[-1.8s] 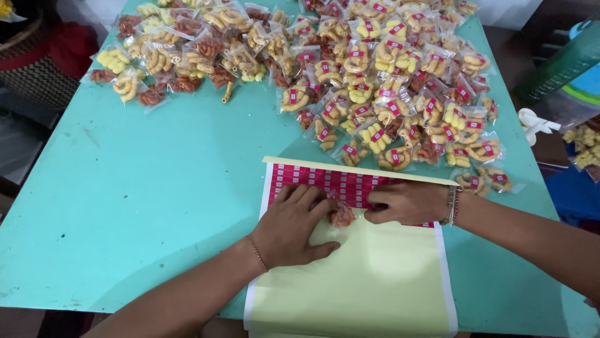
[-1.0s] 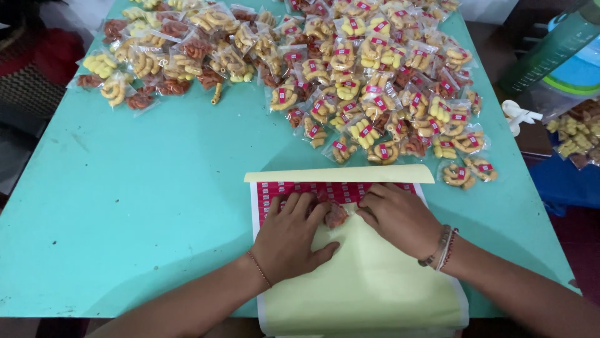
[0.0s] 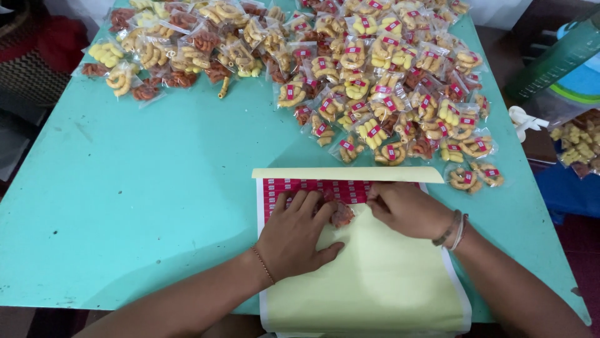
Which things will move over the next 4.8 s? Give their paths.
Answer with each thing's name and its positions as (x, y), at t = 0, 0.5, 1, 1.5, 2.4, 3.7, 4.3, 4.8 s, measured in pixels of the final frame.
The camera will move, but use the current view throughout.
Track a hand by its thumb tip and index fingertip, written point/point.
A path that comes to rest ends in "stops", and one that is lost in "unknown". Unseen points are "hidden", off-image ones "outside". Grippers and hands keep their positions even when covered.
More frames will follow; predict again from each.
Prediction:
clear packet of red-orange snacks: (341, 214) (341, 216) (345, 220) (351, 219) (349, 222) (338, 226) stops
small red label sticker: (371, 195) (378, 199) (372, 207) (365, 217) (361, 223) (345, 217) (341, 222) (341, 220)
left hand: (341, 245)/(331, 212) (342, 244)/(333, 210) (340, 243)/(340, 215) (340, 242)/(339, 220) (341, 243)/(342, 218) (335, 239)/(334, 219) (334, 237)/(331, 214) (333, 238)/(331, 213)
right hand: (371, 205)/(376, 212) (382, 192)/(384, 204) (378, 201)/(377, 205) (368, 217)/(368, 217) (368, 217)/(362, 216) (353, 223)/(350, 220) (348, 225)/(349, 224) (348, 226)/(351, 223)

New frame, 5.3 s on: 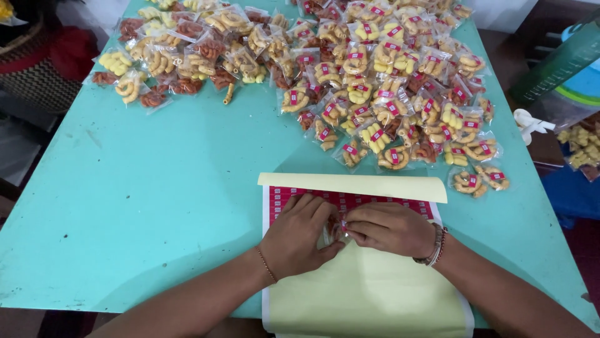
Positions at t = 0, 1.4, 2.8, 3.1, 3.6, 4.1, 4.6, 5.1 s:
clear packet of red-orange snacks: (338, 229) (338, 230) (338, 228) (336, 225) (336, 222) (336, 225) (341, 222) (348, 218)
left hand: (335, 242)/(334, 218) (336, 243)/(334, 217) (336, 242)/(333, 214) (334, 242)/(331, 214) (335, 242)/(335, 209) (339, 245)/(338, 208) (339, 244)/(338, 207) (345, 237)/(343, 216)
right hand: (350, 230)/(351, 227) (350, 239)/(349, 228) (352, 250)/(361, 235) (353, 251)/(362, 237) (349, 230)/(350, 219) (344, 231)/(345, 221) (345, 233)/(349, 218) (345, 236)/(342, 200)

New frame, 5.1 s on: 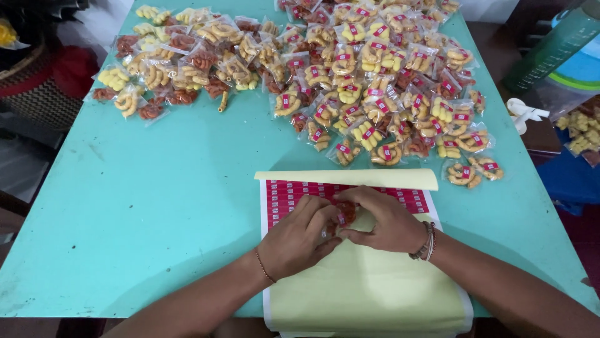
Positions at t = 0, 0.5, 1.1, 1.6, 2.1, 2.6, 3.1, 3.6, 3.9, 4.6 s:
clear packet of red-orange snacks: (343, 216) (352, 217) (342, 225) (340, 225) (338, 224) (403, 143) (432, 44) hidden hidden hidden
small red label sticker: (340, 219) hidden hidden hidden hidden (407, 145) (429, 39) hidden hidden hidden
left hand: (341, 235)/(337, 214) (339, 233)/(343, 221) (339, 233)/(335, 218) (337, 230)/(336, 217) (336, 231)/(334, 215) (322, 231)/(324, 204) (232, 143)/(243, 146) (186, 111)/(183, 113) (180, 62)/(165, 55) (206, 88)/(193, 76)
right hand: (342, 234)/(337, 199) (347, 230)/(341, 212) (345, 232)/(344, 221) (347, 228)/(345, 223) (350, 220)/(341, 217) (417, 134)/(414, 128) (435, 30)/(440, 36) (439, 24)/(440, 23) (407, 191)/(403, 182) (405, 238)/(399, 227)

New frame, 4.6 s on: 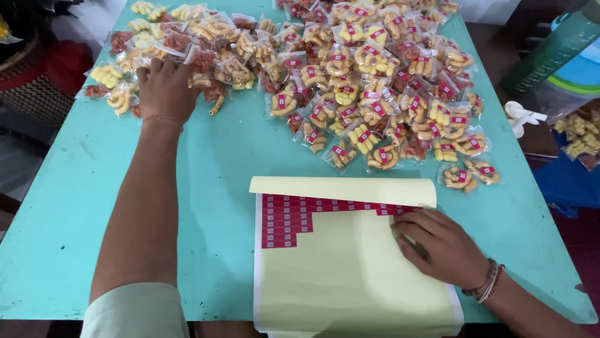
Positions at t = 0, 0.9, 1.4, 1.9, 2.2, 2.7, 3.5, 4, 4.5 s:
clear packet of golden curly snacks: hidden (315, 213) (345, 234) (344, 232) (344, 232) (346, 233) (346, 244) stops
small red label sticker: hidden hidden hidden hidden hidden (384, 204) (355, 238) (351, 241) (349, 242)
left hand: (201, 87)/(187, 74) (310, 222)/(301, 214) (343, 262)/(336, 234) (333, 250)/(334, 228) (332, 249)/(335, 228) (333, 251)/(338, 227) (338, 262)/(340, 233) (340, 263)/(342, 232) (342, 263)/(342, 234)
right hand: (398, 242)/(393, 231) (388, 227)/(386, 202) (378, 217)/(389, 217) (380, 215)/(390, 217) (381, 213)/(392, 217) (392, 206)/(389, 202) (364, 248)/(361, 246) (358, 251)/(357, 248) (357, 253)/(351, 248)

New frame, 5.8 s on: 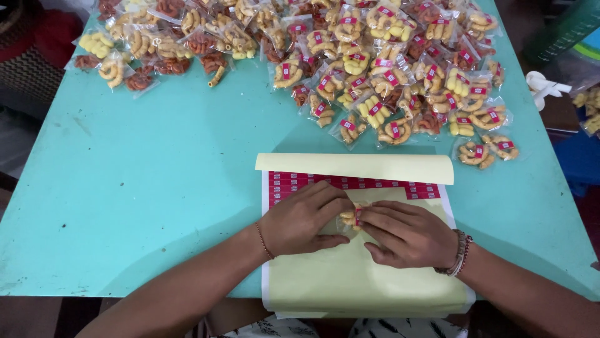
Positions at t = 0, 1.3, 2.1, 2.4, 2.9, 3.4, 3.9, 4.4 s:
clear packet of golden curly snacks: (351, 219) (350, 218) (351, 216) (352, 216) (361, 219) (367, 212) (368, 216) (366, 222)
left hand: (350, 239)/(352, 209) (347, 237)/(347, 208) (346, 236)/(348, 203) (347, 235)/(349, 201) (348, 233)/(356, 209) (350, 225)/(359, 215) (357, 238)/(364, 205) (352, 225)/(357, 204)
right hand: (364, 244)/(363, 225) (367, 246)/(361, 227) (367, 245)/(364, 225) (368, 244)/(366, 226) (365, 232)/(368, 204) (365, 229)/(362, 199) (365, 225)/(361, 207) (364, 228)/(362, 216)

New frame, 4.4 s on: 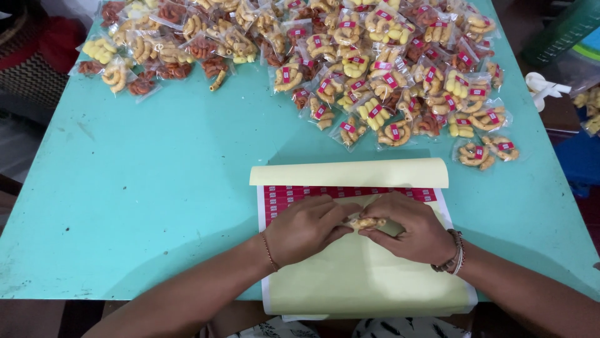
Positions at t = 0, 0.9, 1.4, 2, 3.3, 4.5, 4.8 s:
clear packet of golden curly snacks: (367, 223) (363, 224) (363, 220) (360, 214) outside (443, 28) (443, 28)
small red label sticker: hidden hidden hidden (360, 221) (417, 4) hidden hidden
left hand: (352, 227)/(357, 206) (352, 225)/(358, 211) (351, 224)/(357, 206) (346, 211)/(355, 197) (328, 211)/(333, 217) (183, 51)/(186, 53) (209, 39)/(203, 40)
right hand: (364, 230)/(362, 218) (366, 226)/(360, 220) (368, 221)/(362, 217) (385, 209)/(370, 216) outside (398, 219)/(405, 205) (402, 206)/(407, 202)

